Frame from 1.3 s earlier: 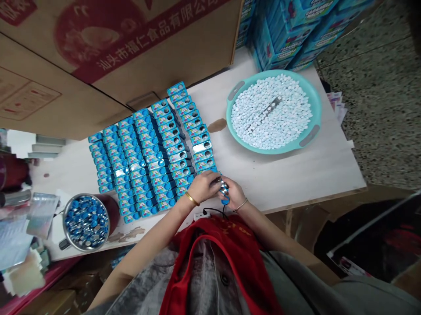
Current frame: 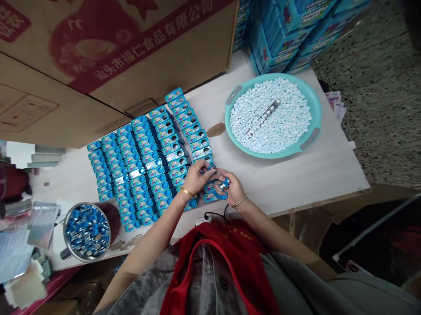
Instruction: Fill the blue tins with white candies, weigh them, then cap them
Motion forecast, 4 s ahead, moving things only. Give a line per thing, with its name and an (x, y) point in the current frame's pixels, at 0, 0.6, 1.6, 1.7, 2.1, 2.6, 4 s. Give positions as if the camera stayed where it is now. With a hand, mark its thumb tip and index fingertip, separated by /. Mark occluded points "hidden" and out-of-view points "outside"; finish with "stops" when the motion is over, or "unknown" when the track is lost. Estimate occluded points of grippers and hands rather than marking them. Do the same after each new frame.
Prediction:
handful of blue metal caps: (224, 185) (220, 180) (220, 177) (221, 177) (220, 173) (220, 176) (202, 195)
small blue cap: hidden (207, 165) (207, 153) (207, 152) (204, 151) (205, 150) (204, 162)
left hand: (215, 172)/(212, 172) (213, 165)/(212, 165) (210, 160)/(203, 157) (211, 161)/(208, 157) (206, 155)/(206, 156) (208, 151)/(201, 151) (188, 178)/(181, 181)
right hand: (223, 170)/(215, 171) (217, 165)/(215, 171) (218, 163)/(216, 170) (219, 162)/(217, 171) (219, 161)/(214, 165) (220, 158)/(214, 169) (195, 178)/(193, 190)

